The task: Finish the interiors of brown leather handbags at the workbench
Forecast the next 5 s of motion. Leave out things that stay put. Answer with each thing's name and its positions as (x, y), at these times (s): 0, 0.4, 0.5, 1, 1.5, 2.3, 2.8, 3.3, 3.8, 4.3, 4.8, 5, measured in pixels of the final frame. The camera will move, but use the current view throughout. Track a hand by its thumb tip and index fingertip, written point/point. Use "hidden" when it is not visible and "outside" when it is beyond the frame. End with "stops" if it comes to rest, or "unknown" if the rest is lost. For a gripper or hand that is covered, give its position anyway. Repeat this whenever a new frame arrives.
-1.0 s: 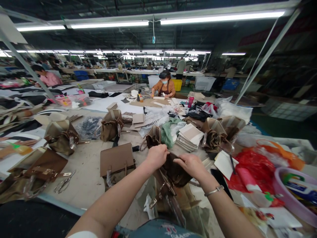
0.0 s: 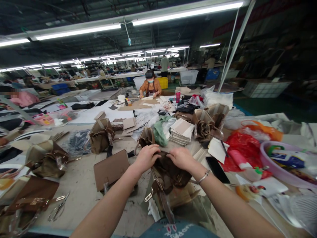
left hand: (159, 156)/(160, 154) (161, 151)/(160, 152) (161, 151)/(160, 152) (155, 160)/(153, 146) (158, 156)/(161, 152) (163, 153)/(164, 153) (161, 151)/(161, 153) stops
right hand: (168, 155)/(172, 157) (168, 155)/(172, 157) (167, 157)/(170, 156) (166, 152)/(169, 154) (169, 153)/(172, 155) (170, 152)/(173, 154) (169, 152)/(172, 154) (166, 152)/(165, 149) (167, 151)/(169, 152) (169, 150)/(167, 146) (171, 151)/(167, 141) (168, 156)/(165, 149)

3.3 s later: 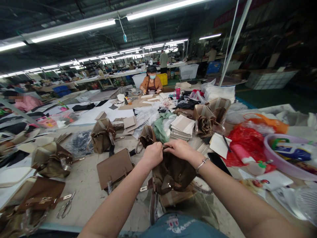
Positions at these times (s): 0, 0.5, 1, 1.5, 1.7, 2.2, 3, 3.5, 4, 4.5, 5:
right hand: (166, 150)/(164, 146) (167, 148)/(169, 150) (169, 148)/(167, 143) (170, 149)/(166, 139) (167, 154)/(165, 147) (165, 149)/(163, 148) (166, 147)/(165, 148) (165, 146)/(164, 146) (166, 148)/(166, 143) (167, 147)/(165, 147) (165, 148)/(163, 148)

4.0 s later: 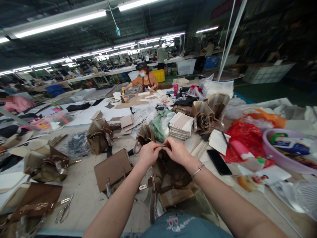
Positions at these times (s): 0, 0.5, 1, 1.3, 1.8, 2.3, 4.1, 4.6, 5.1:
brown leather handbag: (168, 172) (169, 172) (169, 172) (171, 172) (169, 171) (169, 172) (153, 186) (159, 173) (159, 176)
right hand: (165, 149)/(164, 144) (165, 148)/(163, 148) (163, 148)/(162, 148) (165, 150)/(162, 147) (166, 147)/(167, 150) (165, 147)/(167, 150) (175, 205)/(169, 171) (170, 188)/(173, 180) unknown

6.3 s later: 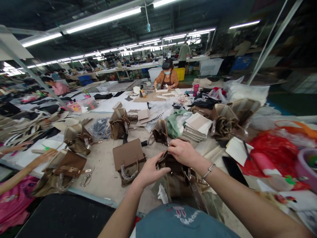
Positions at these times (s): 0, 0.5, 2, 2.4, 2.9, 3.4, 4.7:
brown leather handbag: (177, 176) (180, 170) (182, 166) (185, 165) (186, 164) (186, 164) (187, 161)
left hand: (166, 169)/(166, 153) (162, 155)/(164, 151) (168, 146)/(169, 144) (166, 145)/(166, 145) (168, 146)/(167, 147) (169, 148)/(167, 146) (174, 138)/(171, 141)
right hand: (170, 151)/(172, 154) (174, 148)/(175, 149) (172, 142)/(174, 142) (180, 141)/(177, 134) (180, 139)/(178, 136) (178, 138)/(178, 137) (184, 139)/(183, 126)

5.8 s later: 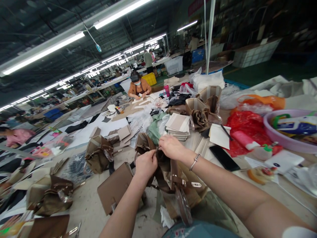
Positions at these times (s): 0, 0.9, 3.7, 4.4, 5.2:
brown leather handbag: (173, 178) (175, 178) (169, 196) (181, 198) (180, 196)
left hand: (155, 155)/(156, 152) (155, 155)/(156, 152) (159, 190)/(155, 204) (172, 184)/(167, 179) (176, 178)/(178, 173)

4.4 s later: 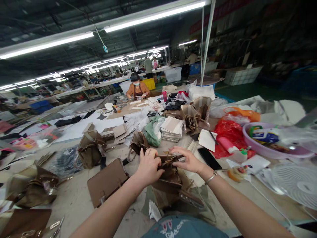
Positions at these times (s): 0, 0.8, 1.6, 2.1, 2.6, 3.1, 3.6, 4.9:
left hand: (163, 171)/(160, 167) (167, 167)/(169, 163) (166, 167)/(168, 164) (167, 165)/(168, 163) (166, 164)/(167, 165) (166, 165)/(167, 167) (165, 159)/(165, 161) (163, 154)/(163, 157)
right hand: (175, 163)/(171, 153) (174, 162)/(169, 160) (173, 162)/(168, 163) (173, 162)/(169, 157) (172, 162)/(169, 161) (173, 162)/(170, 162) (172, 159)/(170, 161) (173, 155)/(173, 158)

